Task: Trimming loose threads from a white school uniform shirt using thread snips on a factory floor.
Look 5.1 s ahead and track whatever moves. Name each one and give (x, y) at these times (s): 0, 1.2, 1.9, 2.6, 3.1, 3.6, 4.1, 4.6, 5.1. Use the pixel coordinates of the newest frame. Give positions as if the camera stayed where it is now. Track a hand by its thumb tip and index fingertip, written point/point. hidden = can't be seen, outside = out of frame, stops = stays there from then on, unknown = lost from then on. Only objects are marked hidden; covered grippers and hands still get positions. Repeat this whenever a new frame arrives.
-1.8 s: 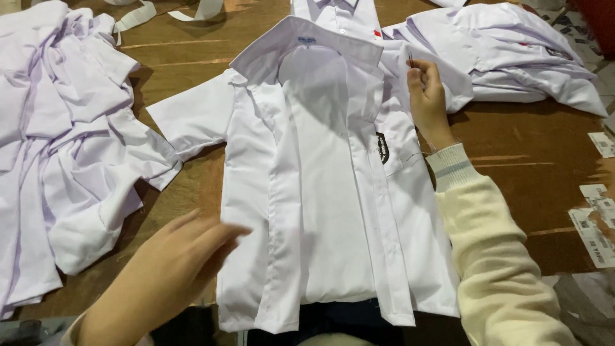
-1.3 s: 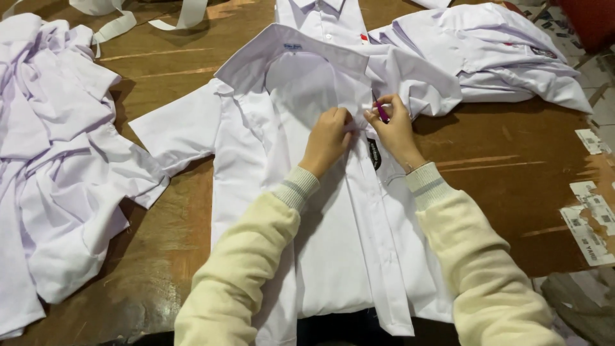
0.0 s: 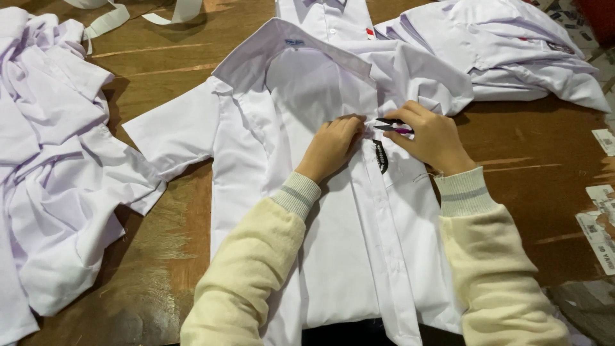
purple and black thread snips: (395, 126) (385, 127) (394, 117) (384, 121) (382, 117) (388, 110) (398, 136) (390, 163) (391, 160)
left hand: (364, 133)/(361, 130) (363, 134)/(360, 131) (360, 128)/(359, 125) outside unknown
right hand: (389, 134)/(386, 119) (381, 132)/(382, 123) (385, 121)/(390, 109) (380, 126)/(381, 117) (379, 119)/(380, 113) (387, 115)/(384, 110) (385, 152)/(389, 152) (375, 187)/(378, 171) (374, 178)/(378, 171)

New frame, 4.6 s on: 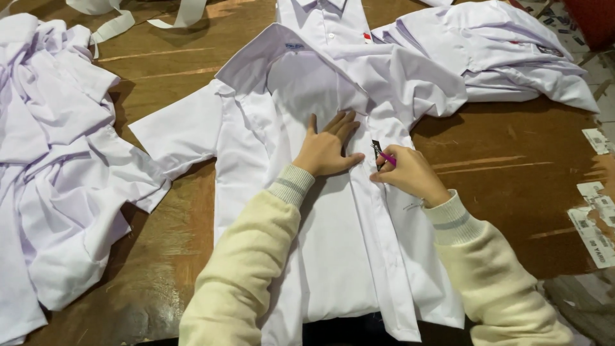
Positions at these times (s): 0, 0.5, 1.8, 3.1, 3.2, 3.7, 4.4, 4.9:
purple and black thread snips: (387, 158) (389, 154) (386, 112) (388, 120) (383, 125) (375, 123) (373, 121) (382, 118)
left hand: (366, 154)/(357, 122) (362, 144)/(355, 126) (363, 128)/(358, 128) (357, 127)/(360, 107) (356, 127)/(360, 107) (356, 128)/(358, 104) (360, 130)/(359, 104) (360, 131)/(358, 104)
right hand: (374, 181)/(376, 166) (373, 172)/(376, 166) (367, 127)/(370, 119) (380, 130)/(382, 113) (379, 130)/(379, 115) (375, 131)/(375, 119) (375, 126)/(375, 121) (378, 125)/(381, 113)

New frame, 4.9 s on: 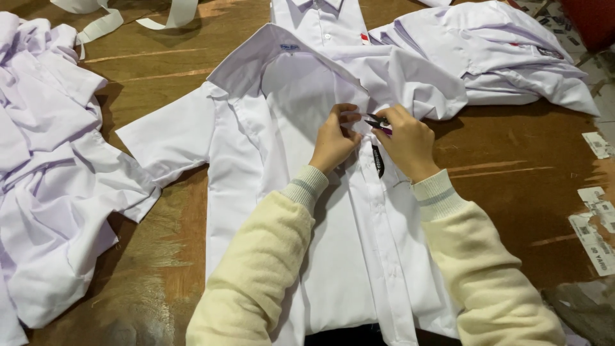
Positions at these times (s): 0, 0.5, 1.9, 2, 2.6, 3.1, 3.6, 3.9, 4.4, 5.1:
purple and black thread snips: (380, 123) (404, 129) (396, 145) (403, 152) (386, 159) (383, 159) (401, 145) (404, 143) (393, 151) (394, 151)
left hand: (358, 137)/(355, 109) (375, 142)/(386, 115) (363, 154)/(363, 150) (364, 154)/(362, 150) (367, 151)/(364, 147) (368, 152)/(365, 147) (362, 144)/(358, 138) (350, 162)/(354, 173) outside (186, 342)/(188, 312)
right hand: (376, 131)/(379, 118) (384, 134)/(396, 134) (390, 145)/(397, 141) (392, 152)/(398, 143) (376, 167)/(381, 154) (372, 163)/(379, 157) (391, 146)/(397, 140) (394, 140)/(395, 142) (385, 151)/(385, 150) (386, 149)/(387, 152)

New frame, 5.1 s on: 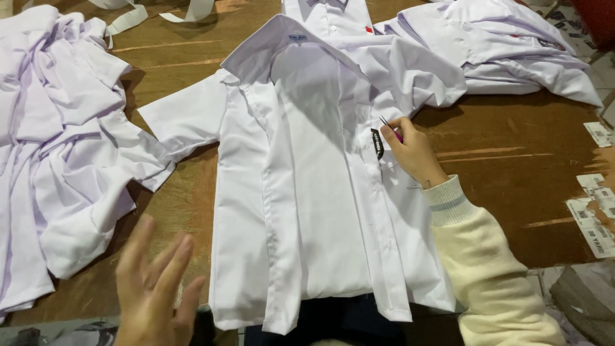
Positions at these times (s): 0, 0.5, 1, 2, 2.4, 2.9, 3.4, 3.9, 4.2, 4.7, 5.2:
purple and black thread snips: (393, 131) (394, 132) (393, 132) (391, 133) (390, 134) (393, 134) (393, 134) (394, 131) (388, 145) (382, 145) (380, 143)
left hand: (194, 276)/(197, 244) (359, 147)/(363, 140) (363, 144)/(364, 134) (370, 147)/(361, 143) (367, 145)/(362, 144) (363, 143)/(361, 139) (367, 150)/(362, 149) stops
right hand: (384, 128)/(387, 132) (378, 141)/(387, 136) (378, 142)/(385, 134) (376, 146)/(382, 133) (376, 146)/(382, 135) (377, 145)/(384, 135) (378, 147)/(385, 135) (386, 139)/(389, 120) (387, 153)/(385, 139) (381, 151)/(383, 143) (379, 148)/(383, 143)

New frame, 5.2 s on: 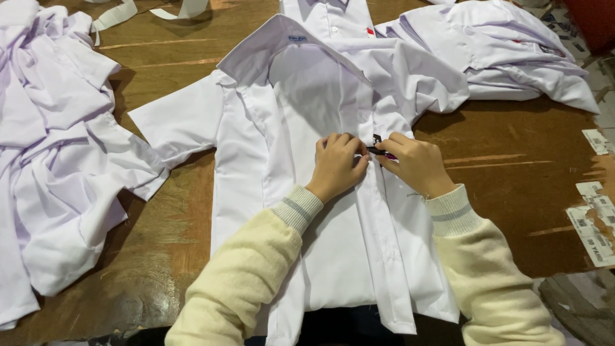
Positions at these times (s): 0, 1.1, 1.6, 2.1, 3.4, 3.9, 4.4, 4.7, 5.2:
purple and black thread snips: (381, 152) (401, 173) (409, 197) (399, 198) (407, 192) stops
left hand: (368, 158)/(362, 157) (381, 161)/(381, 161) (389, 165)/(387, 166) (394, 170)/(389, 168) (391, 164)/(386, 164) outside outside outside (334, 144)/(335, 134)
right hand: (379, 157)/(384, 152) (402, 178)/(394, 174) (402, 203)/(397, 190) (392, 205)/(390, 192) (398, 196)/(396, 183) (400, 193)/(397, 185) (396, 195)/(393, 185) (396, 194)/(394, 184) (399, 191)/(399, 179)

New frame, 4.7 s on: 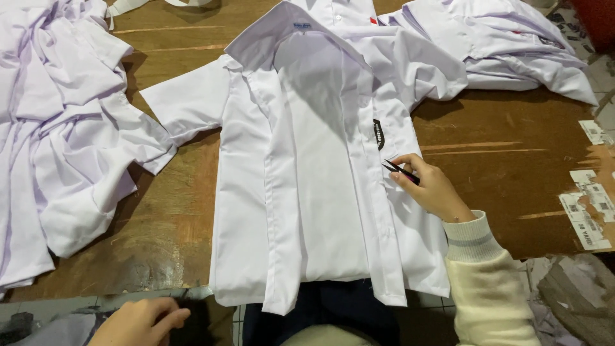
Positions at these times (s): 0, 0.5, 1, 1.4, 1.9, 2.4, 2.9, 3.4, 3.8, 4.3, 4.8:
purple and black thread snips: (403, 172) (405, 171) (405, 171) (404, 173) (400, 175) (416, 182) (405, 189) (390, 173) (396, 155) (383, 145) (386, 145)
left hand: (189, 312)/(172, 330) (336, 128)/(337, 118) (339, 122)/(337, 117) (331, 133)/(329, 131) (191, 332)/(181, 328) (247, 273)/(268, 260) (378, 178)/(382, 150) (360, 157)/(362, 120) (352, 156)/(363, 130) (369, 167)/(354, 166) (361, 166)/(353, 166)
right hand: (394, 175)/(392, 166) (397, 173)/(398, 162) (397, 174)/(398, 163) (396, 177)/(397, 166) (392, 178)/(390, 171) (396, 190)/(406, 191) (387, 209)/(398, 195) (377, 191)/(383, 179) (378, 170)/(389, 159) (369, 164)/(376, 150) (370, 164)/(378, 150)

